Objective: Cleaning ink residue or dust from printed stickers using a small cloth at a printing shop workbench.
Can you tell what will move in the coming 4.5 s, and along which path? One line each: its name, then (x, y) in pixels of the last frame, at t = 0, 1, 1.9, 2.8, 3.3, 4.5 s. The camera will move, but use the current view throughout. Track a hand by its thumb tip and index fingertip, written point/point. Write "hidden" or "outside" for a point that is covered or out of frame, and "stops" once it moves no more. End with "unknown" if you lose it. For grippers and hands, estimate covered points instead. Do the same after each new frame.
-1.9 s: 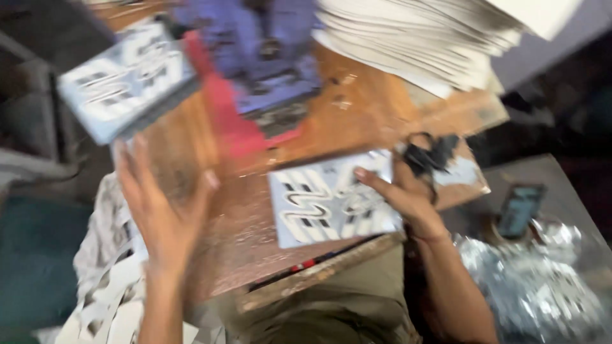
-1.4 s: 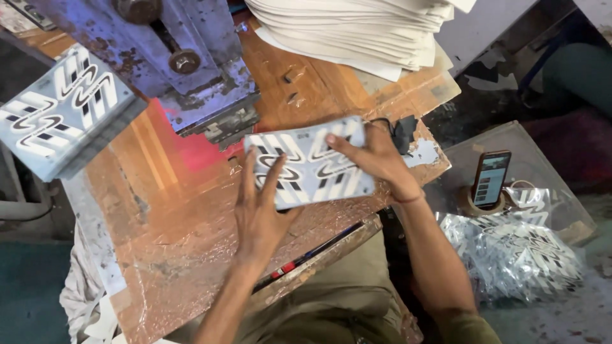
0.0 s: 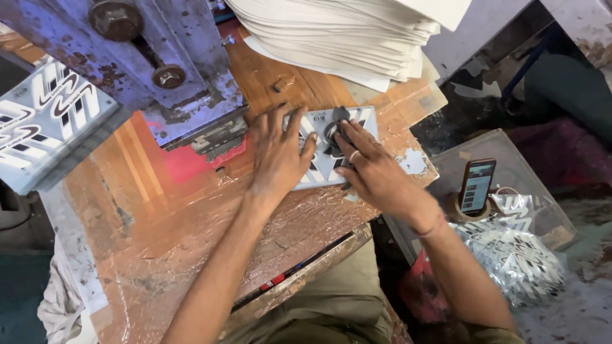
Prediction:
small black cloth: (337, 131) (405, 134) (331, 95) (408, 204) (393, 188) (345, 177)
clear printed sticker sheet: hidden (321, 149) (321, 149) (323, 142) (189, 222) (187, 224)
left hand: (313, 138)/(300, 107) (308, 137)/(301, 107) (308, 135)/(301, 112) (308, 129)/(306, 112) (168, 220)/(160, 188) (304, 125)/(303, 115)
right hand: (337, 170)/(336, 136) (403, 159)/(404, 136) (327, 102)/(334, 101) (404, 223)/(410, 211) (397, 200)/(401, 183) (358, 179)/(358, 176)

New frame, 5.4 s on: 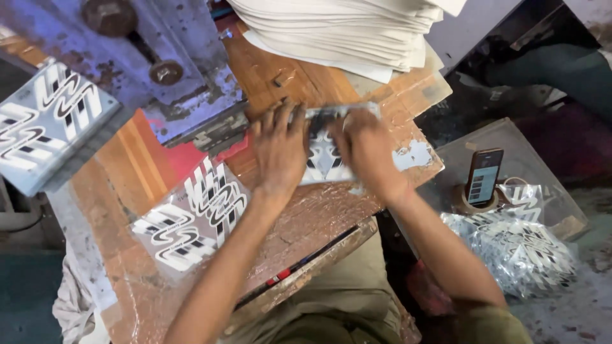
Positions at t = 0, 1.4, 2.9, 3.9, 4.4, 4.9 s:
small black cloth: (323, 124) (372, 164) (349, 235) (372, 194) (381, 221) (397, 226)
clear printed sticker sheet: (325, 143) (201, 219) hidden hidden hidden hidden
clear printed sticker sheet: hidden (326, 154) (293, 200) (196, 233) stops
left hand: (305, 126)/(302, 105) (213, 209)/(200, 183) (256, 196)/(262, 180) (308, 129)/(303, 116) (314, 187)/(304, 170) (376, 200)/(388, 195)
right hand: (334, 120)/(348, 129) (383, 166)/(382, 152) (362, 237)/(361, 231) (379, 193)/(380, 179) (391, 221)/(388, 212) (410, 224)/(406, 215)

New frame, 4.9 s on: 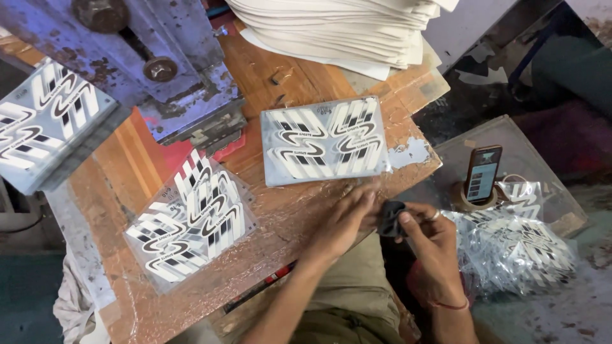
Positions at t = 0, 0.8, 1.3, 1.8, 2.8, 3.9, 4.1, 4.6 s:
small black cloth: (391, 219) (338, 107) (377, 142) (389, 211) (333, 110) (357, 189) (379, 215) (353, 138)
clear printed sticker sheet: (324, 140) (324, 140) (324, 140) (331, 147) (185, 234) (185, 234) (185, 234) hidden
clear printed sticker sheet: hidden hidden hidden hidden (322, 143) (322, 143) (314, 157) (184, 229)
left hand: (369, 193)/(382, 188) (316, 133)/(305, 111) (319, 135)/(317, 112) (315, 139)/(310, 119) (313, 119)/(302, 95) (310, 131)/(304, 122) (302, 150)/(298, 142) (273, 180)/(254, 144)
right hand: (404, 217)/(400, 208) (337, 114)/(345, 112) (375, 141)/(381, 136) (398, 211)/(399, 204) (337, 109)/(337, 108) (369, 182)/(374, 177) (385, 213)/(386, 206) (360, 134)/(355, 122)

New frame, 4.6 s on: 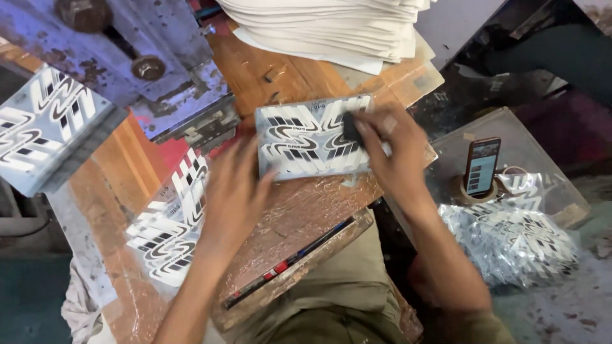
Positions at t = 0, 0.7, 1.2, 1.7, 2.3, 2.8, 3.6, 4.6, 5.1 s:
small black cloth: (353, 128) (360, 147) (354, 208) (348, 134) (328, 162) (350, 200) (364, 214) (379, 130) (366, 120)
clear printed sticker sheet: (317, 137) (317, 137) (325, 143) (187, 224) (197, 219) (197, 219) (197, 219) hidden hidden
clear printed sticker sheet: hidden hidden hidden (320, 138) (320, 138) (320, 138) (315, 146) (163, 249) (163, 249)
left hand: (274, 172)/(254, 136) (313, 108)/(306, 101) (308, 119)/(307, 112) (228, 196)/(212, 173) (307, 120)/(303, 105) (308, 115)/(307, 107) (288, 130)/(295, 121) (325, 135)/(302, 98) (321, 131)/(301, 94)
right hand: (361, 123)/(355, 112) (365, 148)/(362, 139) (358, 212)/(351, 201) (359, 132)/(352, 119) (338, 164)/(325, 156) (358, 204)/(351, 195) (372, 210)/(368, 197) (372, 139)/(370, 130) (364, 131)/(372, 139)

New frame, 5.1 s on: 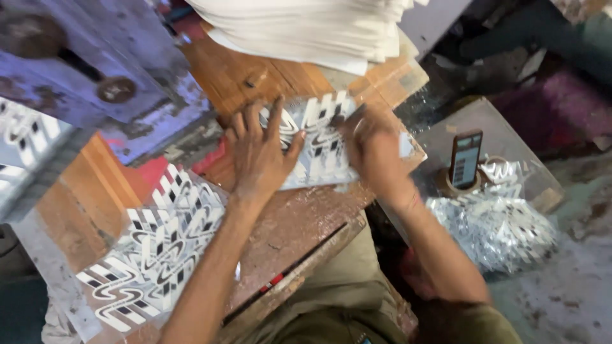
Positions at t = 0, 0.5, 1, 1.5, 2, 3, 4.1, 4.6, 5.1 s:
small black cloth: (346, 121) (314, 138) (367, 167) (381, 187) (366, 208) (331, 231) (278, 258) (303, 212) (303, 212)
clear printed sticker sheet: (304, 140) (304, 140) (293, 148) (170, 265) (168, 257) (175, 247) (165, 254) (173, 257) (151, 254)
left hand: (302, 135)/(279, 99) (287, 129)/(275, 91) (271, 149)/(280, 127) (113, 263)/(112, 251) (110, 241)/(114, 231) (126, 237)/(132, 227) (131, 232)/(129, 229) (141, 239)/(126, 230) (290, 121)/(271, 88)
right hand: (345, 133)/(354, 140) (322, 147)/(314, 145) (378, 176)/(378, 169) (392, 194)/(377, 177) (367, 212)/(363, 201) (336, 231)/(326, 214) (291, 261)/(266, 249) (312, 213)/(297, 205) (315, 222)/(299, 200)

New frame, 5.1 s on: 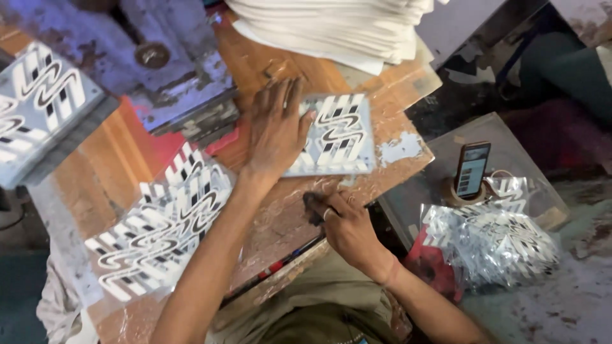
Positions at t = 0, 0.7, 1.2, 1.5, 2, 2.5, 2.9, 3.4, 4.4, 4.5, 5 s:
small black cloth: (317, 206) (371, 120) (344, 116) (330, 116) (353, 234) (303, 219) (306, 232) (370, 144) (328, 175) (350, 203) (374, 156)
clear printed sticker sheet: (318, 135) (318, 135) (318, 135) (318, 135) (279, 158) (183, 227) (186, 227) (174, 234) (174, 234) (174, 234) hidden
clear printed sticker sheet: hidden hidden hidden hidden hidden (326, 139) (326, 139) (326, 139) (326, 139) (316, 152) (172, 227)
left hand: (313, 115)/(299, 80) (322, 113)/(313, 96) (315, 113)/(315, 91) (308, 118)/(311, 94) (245, 142)/(248, 128) (146, 216)/(150, 205) (151, 211)/(148, 192) (326, 117)/(314, 89) (313, 113)/(313, 96) (306, 139)/(309, 127) (301, 156)/(288, 115)
right hand: (327, 218)/(314, 194) (376, 147)/(366, 138) (345, 114)/(341, 104) (337, 116)/(329, 107) (350, 230)/(348, 222) (306, 211)/(301, 203) (304, 241)/(301, 218) (371, 143)/(369, 135) (331, 180)/(325, 172) (351, 205)/(346, 196) (374, 155)/(377, 143)

